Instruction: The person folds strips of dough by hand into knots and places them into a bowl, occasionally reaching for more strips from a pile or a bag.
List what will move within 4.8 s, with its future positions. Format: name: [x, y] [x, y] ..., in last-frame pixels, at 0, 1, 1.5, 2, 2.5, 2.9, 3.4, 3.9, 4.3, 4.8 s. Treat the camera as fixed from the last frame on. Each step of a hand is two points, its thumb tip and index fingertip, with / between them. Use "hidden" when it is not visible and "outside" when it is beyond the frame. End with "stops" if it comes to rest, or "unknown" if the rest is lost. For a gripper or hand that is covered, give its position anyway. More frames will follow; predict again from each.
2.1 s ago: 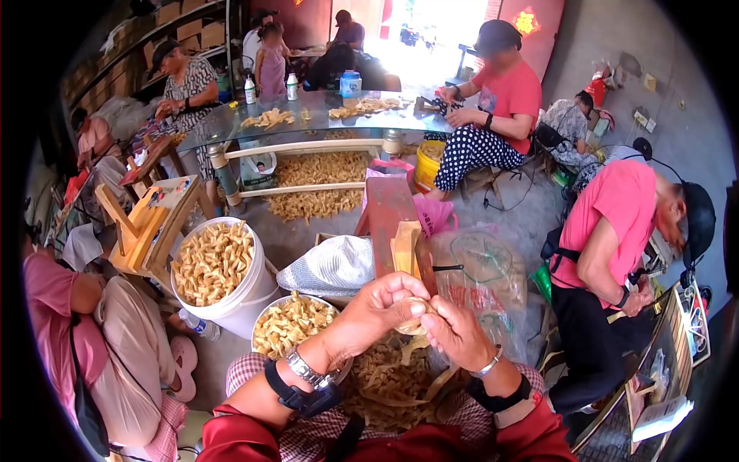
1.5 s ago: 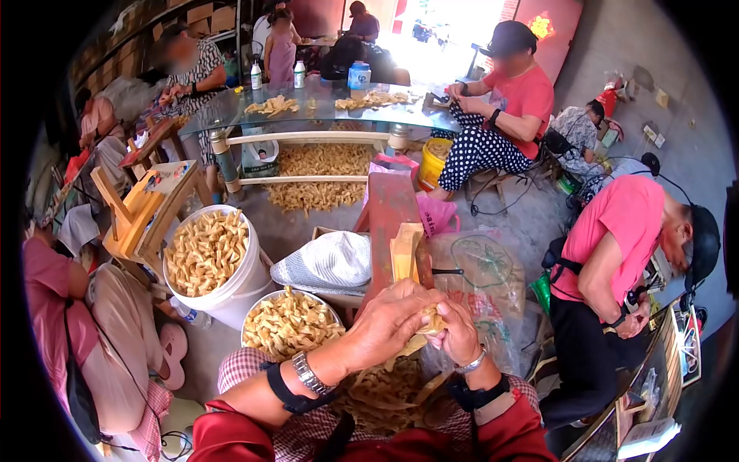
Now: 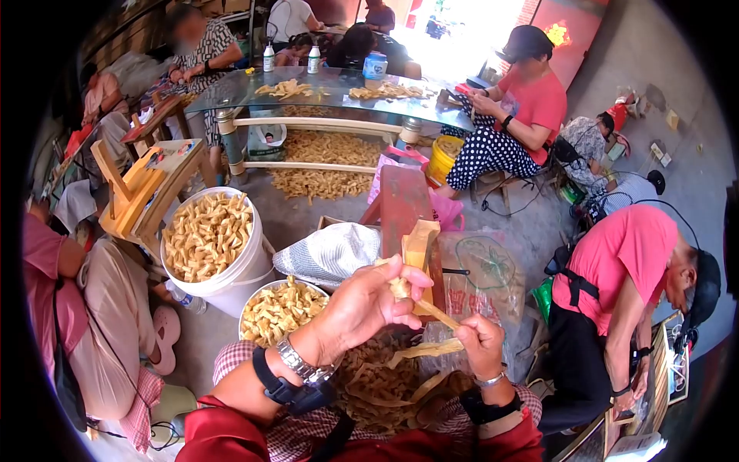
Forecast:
long pale yellow dough strip: [434, 313] [433, 307] [442, 257] [449, 292] [409, 381] [446, 324] [438, 335] [443, 332] [437, 335] [430, 313]
left hand: [396, 254]/[426, 281] [419, 280]/[418, 279] [426, 241]/[424, 248] [439, 324]/[421, 333] [448, 348]/[443, 357] [435, 328]/[441, 320] [444, 324]/[453, 309] [453, 334]/[468, 305] [447, 311]/[461, 327] [413, 277]/[431, 297]
right hand: [455, 327]/[459, 331] [455, 323]/[453, 338] [465, 265]/[464, 273] [456, 300]/[448, 305] [398, 403]/[395, 395] [454, 317]/[441, 327] [455, 327]/[445, 326] [459, 321]/[442, 321] [460, 328]/[455, 319] [453, 327]/[450, 328]

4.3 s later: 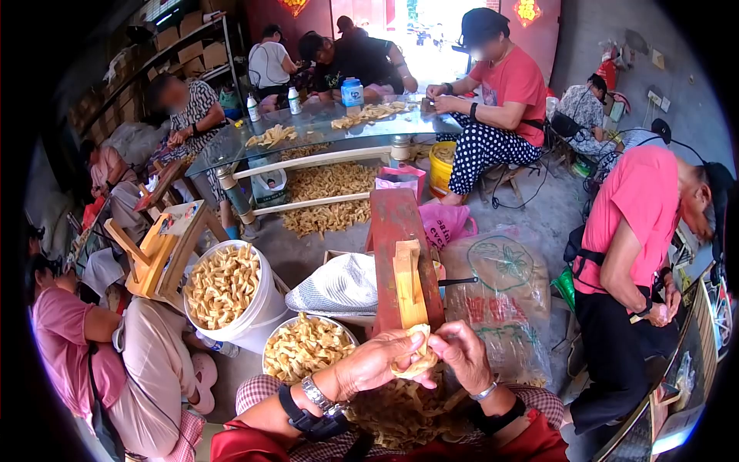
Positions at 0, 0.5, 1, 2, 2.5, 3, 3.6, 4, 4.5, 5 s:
long pale yellow dough strip: [418, 356] [414, 334] [410, 342] [433, 283] [370, 406] [429, 341] [420, 360] [417, 351] [424, 355] [420, 348]
left hand: [418, 332]/[441, 345] [382, 303]/[407, 319] [411, 326]/[411, 332] [391, 277]/[390, 283] [425, 358]/[420, 380] [423, 354]/[428, 350] [419, 351]/[418, 340] [416, 338]/[425, 328] [417, 354]/[439, 325] [417, 330]/[437, 329]
right hand: [442, 346]/[441, 336] [445, 343]/[444, 344] [417, 350]/[412, 347] [442, 288]/[448, 294] [384, 410]/[385, 400] [438, 328]/[424, 330] [424, 346]/[411, 352] [420, 353]/[410, 340] [435, 340]/[417, 350] [431, 339]/[423, 330]

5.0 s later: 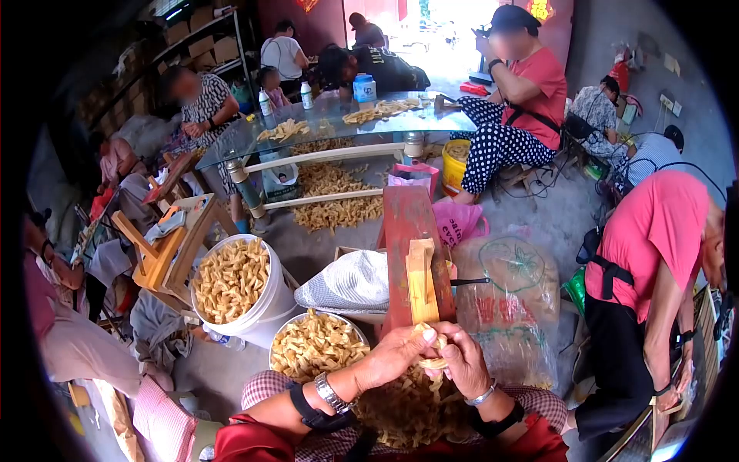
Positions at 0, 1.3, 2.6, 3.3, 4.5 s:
long pale yellow dough strip: [432, 350] [423, 338] [450, 296] [447, 368] [444, 343]
left hand: [430, 332]/[449, 332] [418, 319]/[417, 329] [399, 282]/[401, 284] [448, 367]/[450, 372] [443, 353]/[455, 337]
right hand: [444, 342]/[435, 332] [436, 348]/[436, 352] [458, 306]/[463, 313] [390, 428]/[390, 422] [458, 344]/[445, 338]

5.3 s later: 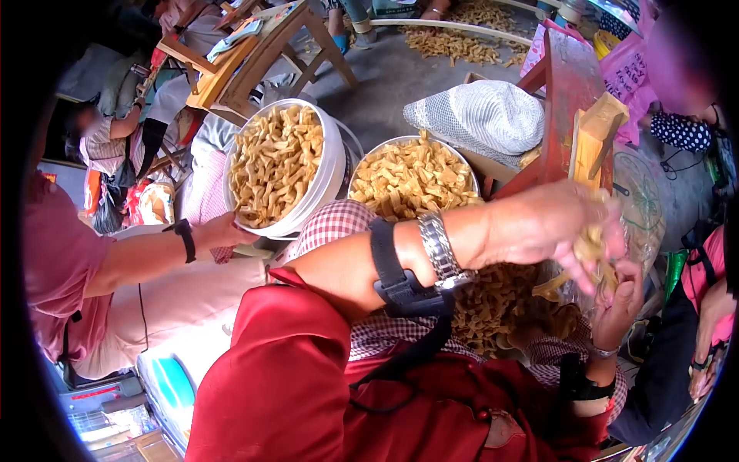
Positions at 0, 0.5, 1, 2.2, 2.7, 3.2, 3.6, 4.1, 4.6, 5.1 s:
long pale yellow dough strip: [591, 248] [587, 237] [613, 195] [534, 312] [610, 255] [605, 269] [607, 259] [594, 259] [589, 244] [583, 226]
left hand: [618, 201]/[618, 248] [614, 216]/[595, 217] [607, 154]/[601, 154] [583, 287]/[570, 295] [603, 268]/[614, 255] [635, 257]/[637, 245] [616, 264]/[628, 248] [618, 218]/[619, 253] [606, 223]/[590, 229] [614, 261]/[608, 248]
right hand: [634, 281]/[618, 265] [590, 255]/[581, 246] [632, 229]/[621, 249] [504, 360]/[510, 352] [614, 258]/[595, 256] [623, 266]/[606, 251] [620, 266]/[603, 244] [624, 276]/[610, 272] [591, 263]/[583, 250] [592, 256]/[572, 269]

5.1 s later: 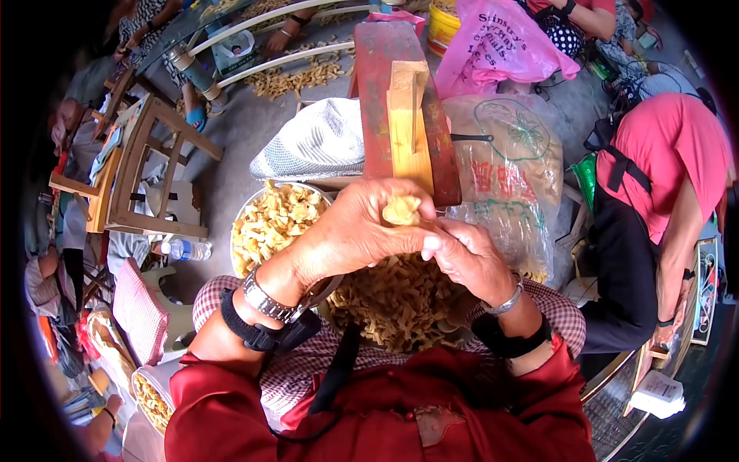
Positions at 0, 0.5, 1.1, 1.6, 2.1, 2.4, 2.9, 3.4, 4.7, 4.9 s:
long pale yellow dough strip: [403, 211] [435, 122] [433, 180] [401, 339] [438, 236] [433, 260] [431, 239] [409, 240] [426, 128] [439, 115]
left hand: [443, 232]/[437, 220] [396, 96]/[395, 97] [408, 200]/[388, 222] [453, 298]/[448, 306] [440, 233]/[437, 246] [424, 248]/[428, 230] [454, 235]/[471, 210] [413, 193]/[453, 226] [381, 102]/[381, 112] [402, 95]/[402, 100]
right hand: [434, 232]/[425, 252] [474, 132]/[477, 156] [452, 188]/[443, 197] [345, 402]/[347, 384] [467, 205]/[443, 199] [433, 234]/[419, 226] [462, 226]/[429, 211] [466, 225]/[449, 211] [469, 142]/[468, 171] [475, 123]/[474, 148]

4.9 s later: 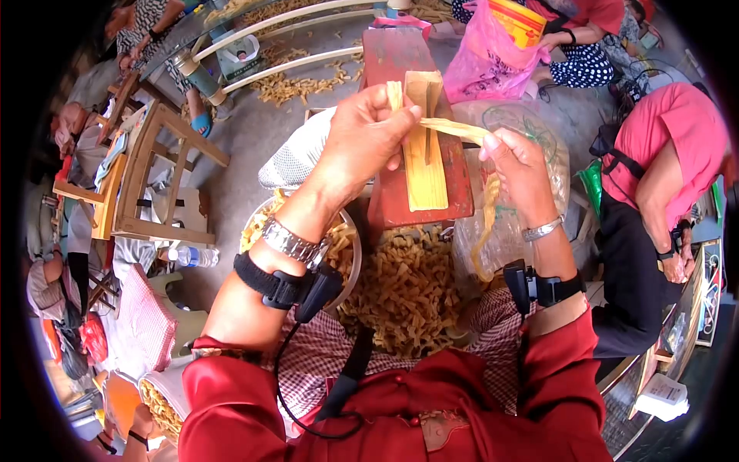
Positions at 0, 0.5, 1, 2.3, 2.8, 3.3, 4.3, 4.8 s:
long pale yellow dough strip: [455, 129] [429, 232] [451, 276] [481, 221] [450, 230] [421, 240] [440, 145] [469, 146]
left hand: [419, 109]/[418, 114] [424, 247]/[398, 258] [459, 258]/[460, 254] [444, 247]/[440, 236] [411, 202]/[437, 230] [417, 201]/[410, 224] [401, 121]/[406, 127] [402, 156]/[395, 164]
right hand: [489, 136]/[488, 161] [456, 250]/[445, 256] [455, 316]/[451, 305] [501, 231]/[478, 209] [531, 227]/[497, 218] [447, 246]/[440, 246] [484, 159]/[491, 186] [485, 162]/[478, 179]

